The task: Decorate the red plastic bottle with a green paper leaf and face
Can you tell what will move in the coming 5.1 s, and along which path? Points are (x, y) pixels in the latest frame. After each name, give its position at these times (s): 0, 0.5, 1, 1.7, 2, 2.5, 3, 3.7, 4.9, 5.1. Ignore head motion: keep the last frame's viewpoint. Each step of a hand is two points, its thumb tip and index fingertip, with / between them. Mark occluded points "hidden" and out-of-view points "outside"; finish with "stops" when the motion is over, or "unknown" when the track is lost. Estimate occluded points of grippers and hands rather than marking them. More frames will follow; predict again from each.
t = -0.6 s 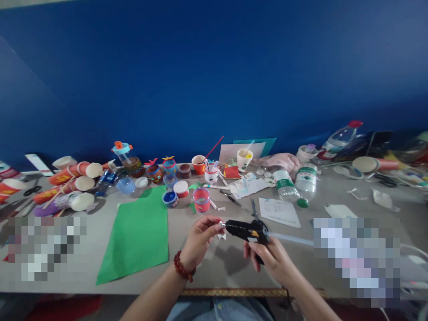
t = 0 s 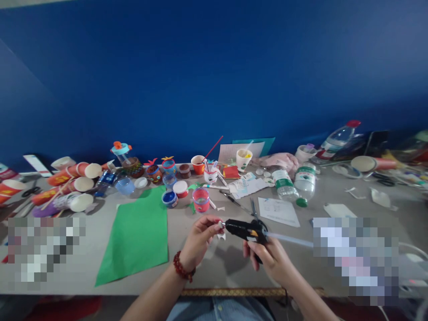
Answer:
black hot glue gun: (250, 233) (249, 234) (248, 234) (247, 235) (276, 231) (280, 220) (283, 225) stops
small white paper eye: (221, 224) (220, 223) (220, 223) (219, 223) (217, 221) (221, 225) (221, 223) (221, 223) (214, 217) (216, 215)
red cut plastic bottle: (201, 200) (201, 200) (201, 200) (201, 200) (201, 200) (201, 200) (201, 200) (201, 200) (209, 216) (210, 214)
left hand: (220, 226)/(219, 221) (219, 225)/(219, 220) (219, 224)/(218, 221) (219, 224)/(217, 220) (215, 222)/(214, 219) (220, 225)/(220, 222) (220, 231)/(223, 228) (219, 234)/(221, 226) (209, 207)/(210, 198) (209, 213)/(209, 197)
right hand: (246, 240)/(246, 255) (247, 241)/(248, 259) (246, 242)/(248, 259) (246, 242)/(246, 258) (273, 231)/(259, 238) (287, 230)/(284, 220) (237, 228)/(236, 231) (226, 225)/(226, 229) (217, 214)/(218, 217) (220, 211)/(220, 215)

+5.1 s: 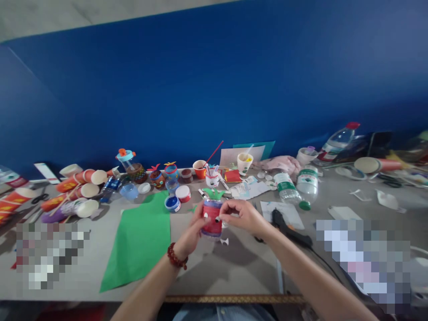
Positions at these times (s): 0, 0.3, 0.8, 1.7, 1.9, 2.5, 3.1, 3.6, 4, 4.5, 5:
left hand: (211, 217)/(211, 201) (217, 229)/(209, 198) (218, 229)/(206, 197) (217, 220)/(206, 198) (216, 220)/(205, 198) (214, 219)/(204, 199) (214, 219)/(203, 199) (212, 223)/(202, 200) (213, 222)/(202, 200) (216, 226)/(203, 199) (218, 226)/(206, 199)

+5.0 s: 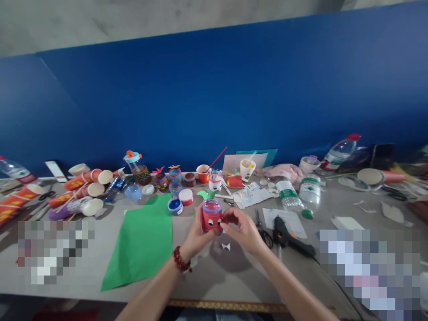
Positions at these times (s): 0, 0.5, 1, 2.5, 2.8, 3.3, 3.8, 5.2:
small white paper eye: (219, 222) (216, 220) (200, 206) (205, 213) (206, 214) (207, 215) (206, 214) (210, 213)
red cut plastic bottle: (213, 217) (209, 217) (194, 207) (199, 211) (199, 213) (200, 213) (199, 212) (204, 214)
white marker pen: hidden hidden (213, 209) (214, 203) (215, 203) (215, 205) (219, 205) (231, 238)
left hand: (220, 229)/(209, 202) (216, 228)/(209, 207) (199, 214)/(191, 200) (204, 221)/(196, 204) (204, 222)/(197, 205) (205, 222)/(198, 205) (204, 221)/(197, 204) (204, 224)/(204, 208)
right hand: (222, 223)/(223, 219) (224, 220)/(224, 217) (251, 216)/(249, 217) (219, 205)/(222, 213) (218, 205)/(221, 212) (217, 205)/(218, 212) (226, 210)/(224, 201) (217, 232)/(216, 229)

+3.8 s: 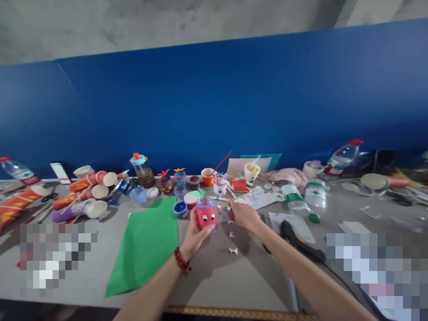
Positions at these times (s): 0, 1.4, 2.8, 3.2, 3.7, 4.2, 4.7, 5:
small white paper eye: (213, 217) (217, 216) (221, 219) stops
red cut plastic bottle: (206, 215) (211, 216) (213, 219) stops
white marker pen: (225, 208) (242, 240) stops
right hand: (232, 214)/(229, 204) (226, 235)/(225, 231) stops

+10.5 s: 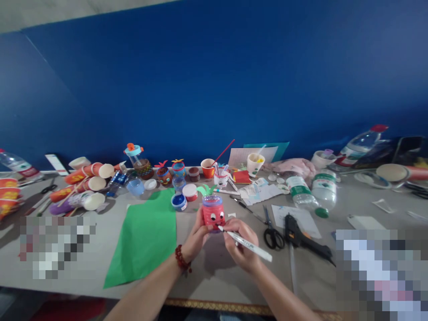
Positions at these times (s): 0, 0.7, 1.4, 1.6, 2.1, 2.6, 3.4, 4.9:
white marker pen: (245, 243) (253, 240) (252, 238) (253, 238) (253, 241) (248, 244) stops
right hand: (227, 234)/(225, 232) (233, 231)/(231, 230) (233, 228)/(231, 229) (234, 229)/(232, 230) (233, 231)/(231, 232) (228, 235)/(226, 233) stops

